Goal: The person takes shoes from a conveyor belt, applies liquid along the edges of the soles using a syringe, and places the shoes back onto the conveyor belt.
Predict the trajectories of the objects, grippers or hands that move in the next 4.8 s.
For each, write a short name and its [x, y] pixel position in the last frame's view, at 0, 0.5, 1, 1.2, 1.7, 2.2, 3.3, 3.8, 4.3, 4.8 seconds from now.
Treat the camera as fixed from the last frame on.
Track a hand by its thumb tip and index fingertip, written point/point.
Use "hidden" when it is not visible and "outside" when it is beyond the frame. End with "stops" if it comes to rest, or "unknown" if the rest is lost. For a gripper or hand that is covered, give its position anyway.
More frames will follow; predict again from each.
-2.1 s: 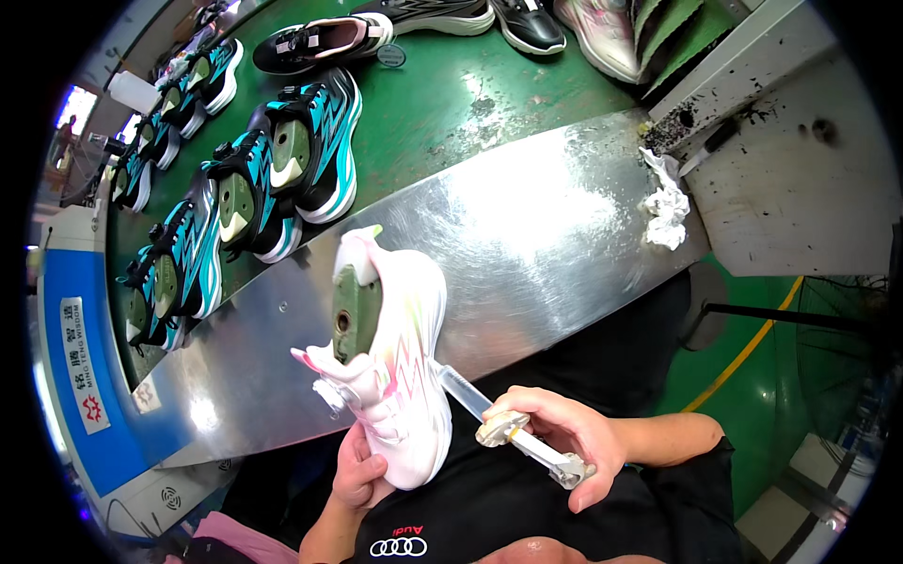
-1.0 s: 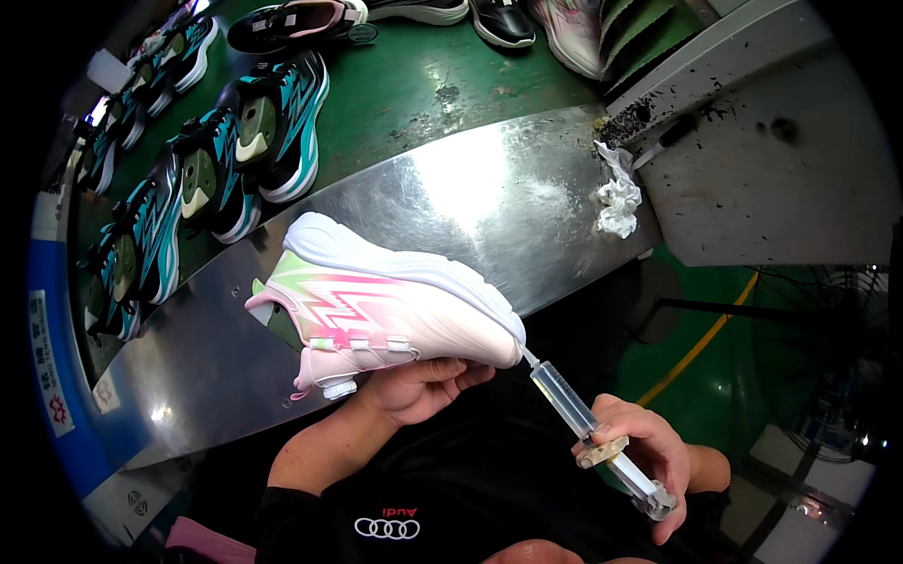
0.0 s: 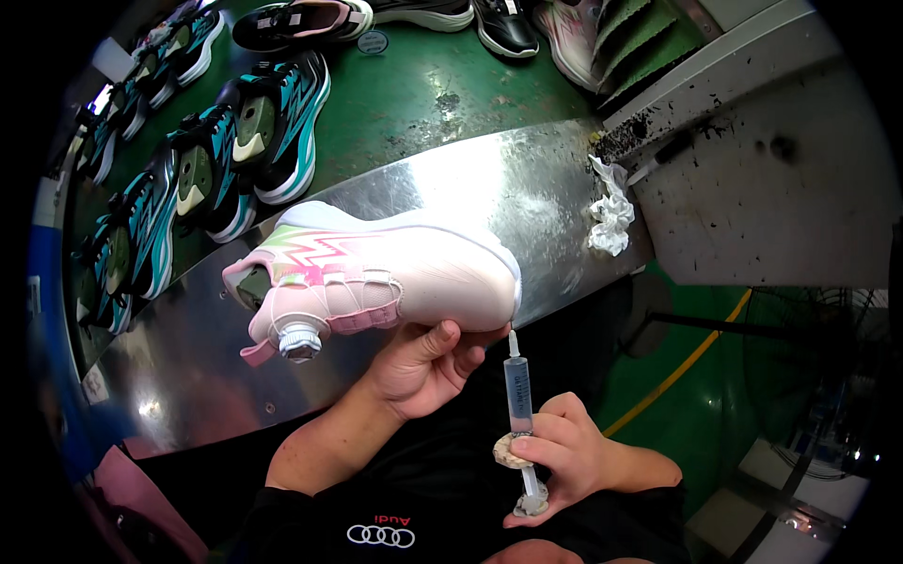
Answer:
clear plastic syringe: [522, 423] [526, 427] [529, 283] [530, 268] [526, 279] [526, 273] [546, 320] [552, 323] [325, 454] [315, 440]
pink and white sneaker: [374, 282] [364, 282] [323, 349] [401, 155] [475, 51] stops
black and teal sneaker: [282, 127] [282, 127] [282, 127] [282, 127] [282, 127] [281, 141] [312, 296] [256, 360] [251, 396] [250, 401]
left hand: [444, 322]/[474, 289] [438, 324]/[470, 298] [327, 462]/[332, 377] [384, 237]/[393, 207] [292, 235]/[239, 196] [270, 179]/[237, 134] [248, 209]/[262, 170] [204, 340]/[204, 238] [250, 400]/[201, 290] [252, 407]/[202, 301]
right hand: [506, 514]/[515, 440] [506, 519]/[515, 454] [485, 358]/[527, 271] [481, 344]/[525, 262] [482, 359]/[527, 265] [480, 336]/[532, 249] [523, 396]/[541, 292] [562, 353]/[541, 271] outside/[259, 448] outside/[258, 428]

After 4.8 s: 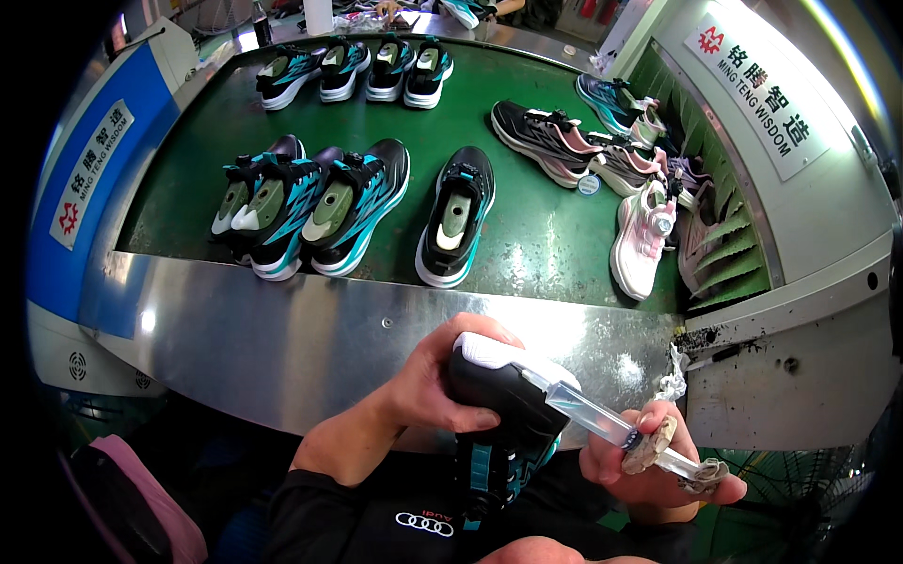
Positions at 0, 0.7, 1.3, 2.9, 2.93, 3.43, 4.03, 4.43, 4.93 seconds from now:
clear plastic syringe: [628, 437] [620, 427] [595, 432] [583, 487] [584, 487] [578, 481] [554, 473] [547, 479] [549, 484]
black and teal sneaker: [505, 420] [493, 398] [473, 379] [442, 386] [440, 385] [402, 395] [363, 402] [381, 420] [423, 414]
left hand: [492, 425]/[504, 339] [465, 379]/[465, 293] [428, 321]/[453, 273] [393, 272]/[425, 260] [393, 273]/[424, 261] [350, 287]/[377, 285] [276, 370]/[294, 357] [304, 464]/[315, 424] [383, 503]/[389, 453]
right hand: [749, 493]/[640, 421] [719, 490]/[627, 408] [677, 499]/[598, 417] [646, 545]/[587, 481] [645, 544]/[586, 481] [634, 540]/[577, 475] [587, 546]/[556, 465] [568, 555]/[549, 472] outside/[552, 475]

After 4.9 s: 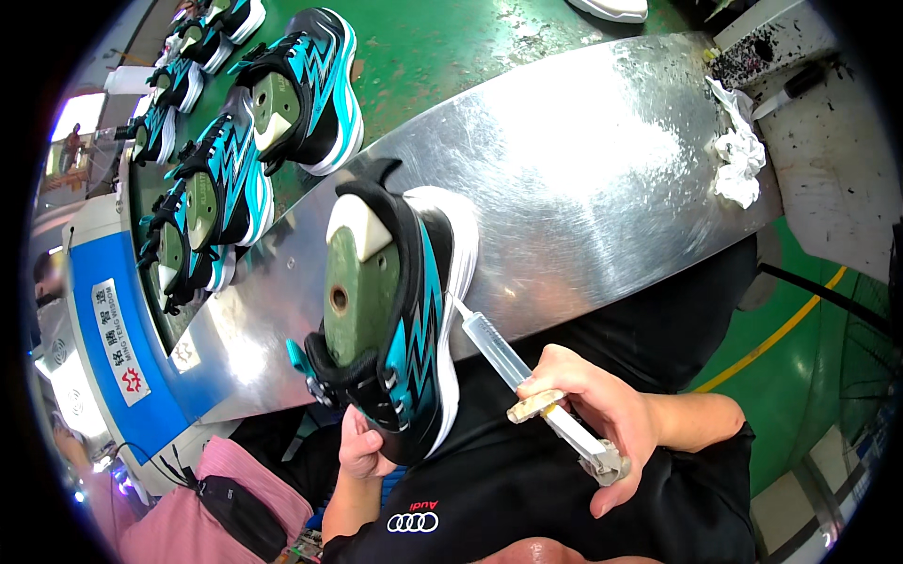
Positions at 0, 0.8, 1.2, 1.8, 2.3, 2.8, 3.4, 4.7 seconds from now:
clear plastic syringe: [535, 393] [668, 476] [695, 450] [640, 419] [625, 411] [698, 403] [652, 218] [657, 230]
black and teal sneaker: [395, 317] [439, 286] [466, 266] [458, 238] [450, 222] [433, 258] outside outside
left hand: [378, 440]/[386, 374] [515, 389]/[549, 340] [558, 328]/[585, 287] [558, 302]/[597, 256] [548, 300]/[596, 252] [514, 365]/[563, 310] [467, 98]/[484, 82] [373, 349]/[308, 265]
right hand: [585, 513]/[523, 386] outside/[662, 474] outside/[694, 469] [600, 510]/[623, 452] [581, 478]/[603, 441] [612, 456]/[695, 432] [593, 293]/[651, 203] [611, 323]/[661, 204]

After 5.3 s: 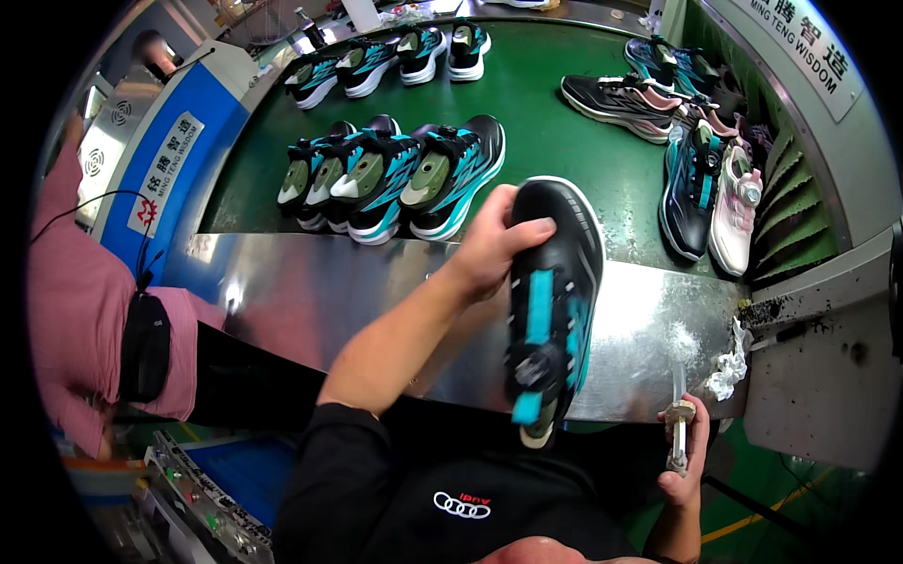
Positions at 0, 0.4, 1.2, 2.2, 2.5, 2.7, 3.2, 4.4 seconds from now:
clear plastic syringe: [679, 416] [666, 400] [614, 383] [614, 388] [606, 405] [596, 420] [588, 452] [586, 458]
black and teal sneaker: [553, 307] [507, 345] [495, 363] [493, 325] [490, 321] [484, 323] [481, 324] [443, 347]
left hand: [545, 226]/[536, 203] [477, 316]/[490, 244] [483, 358]/[491, 268] [451, 277]/[486, 230] [446, 261]/[483, 223] [442, 252]/[473, 221] [427, 230]/[468, 222] [398, 243]/[428, 236]
right hand: [662, 477]/[690, 391] [763, 492]/[682, 374] [754, 492]/[622, 362] [694, 485]/[615, 372] [676, 498]/[605, 390] [663, 512]/[598, 409] [650, 540]/[593, 445] [624, 540]/[588, 453]

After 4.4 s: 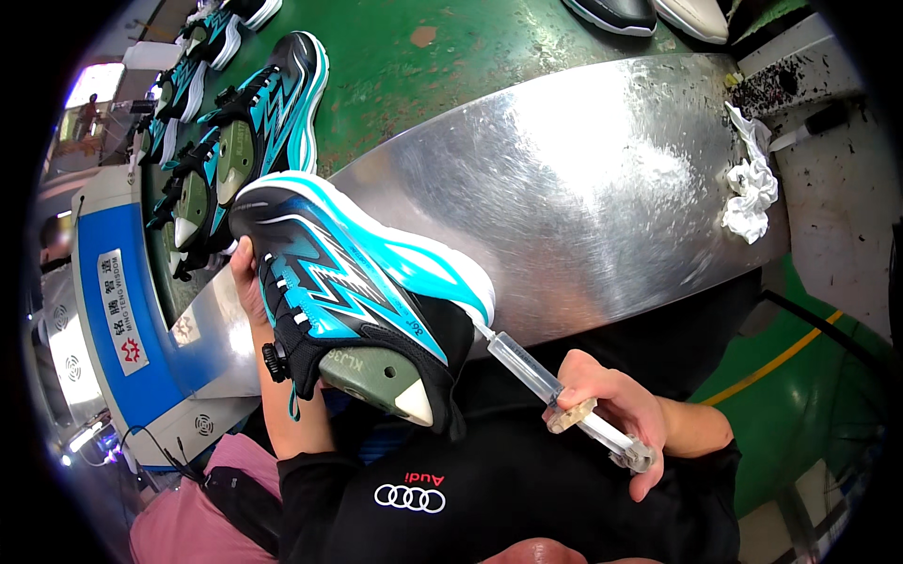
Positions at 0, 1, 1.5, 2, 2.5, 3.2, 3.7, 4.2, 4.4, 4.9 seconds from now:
clear plastic syringe: [562, 400] [519, 394] [530, 429] [621, 510] [654, 504] [618, 454] [611, 442] [613, 435] [616, 435] [666, 448]
black and teal sneaker: [360, 303] [381, 340] [378, 331] [415, 329] [450, 318] [444, 279] [434, 272] [433, 265] [438, 264] [423, 294]
left hand: [241, 240]/[273, 205] [325, 419]/[328, 371] [409, 438]/[431, 362] [498, 409]/[536, 368] [540, 369]/[565, 333] [550, 334]/[601, 286] [548, 328]/[596, 280] [554, 321]/[601, 279] [557, 318]/[604, 281] [533, 352]/[580, 303]
right hand: [640, 505]/[558, 398] [559, 502]/[509, 392] [569, 553]/[512, 419] outside/[610, 506] outside/[642, 524] [568, 526]/[595, 482] [566, 497]/[586, 470] [561, 494]/[591, 463] [567, 492]/[594, 460] [587, 503]/[643, 481]

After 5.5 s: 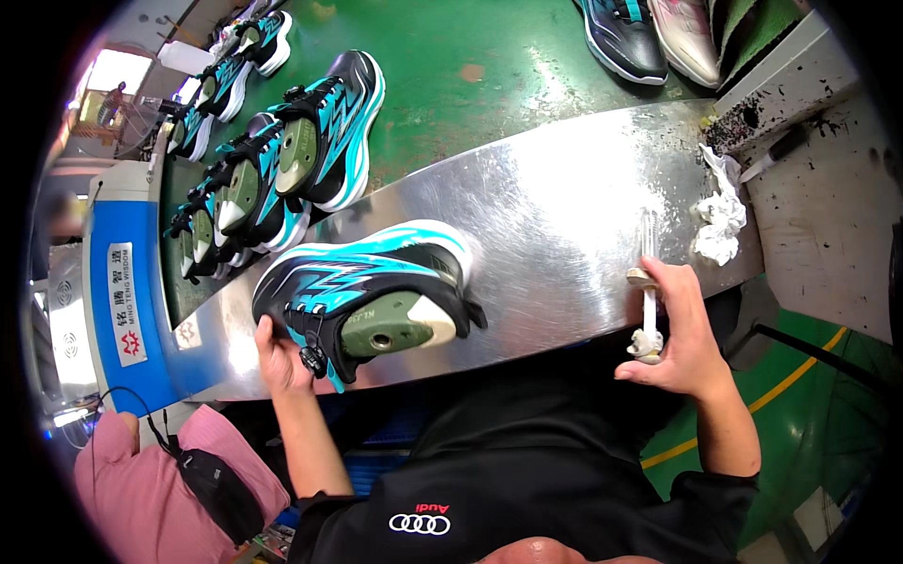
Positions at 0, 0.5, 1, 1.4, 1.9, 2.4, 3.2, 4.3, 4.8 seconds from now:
clear plastic syringe: [648, 289] [656, 303] [652, 296] [649, 306] [646, 315] [641, 314] [643, 283] [695, 287] [670, 322]
black and teal sneaker: [364, 299] [370, 307] [372, 310] [371, 311] [367, 307] [379, 295] [532, 12] stops
black and teal sneaker: [330, 133] [330, 133] [330, 133] [330, 133] [330, 133] [330, 133] [330, 133] [421, 259] [470, 246]
left hand: [263, 320]/[276, 294] [263, 281]/[284, 256] [265, 282]/[286, 251] [265, 285]/[285, 258] [261, 283]/[282, 260] [316, 380]/[336, 343] [316, 238]/[295, 214] [430, 374]/[361, 295] [397, 159]/[383, 159]
right hand: [612, 369]/[646, 265] [620, 401]/[654, 290] [619, 398]/[653, 286] [614, 404]/[650, 295] [612, 414]/[647, 303] [608, 403]/[639, 297] [628, 359]/[634, 265] [727, 374]/[702, 264] [664, 431]/[680, 291]

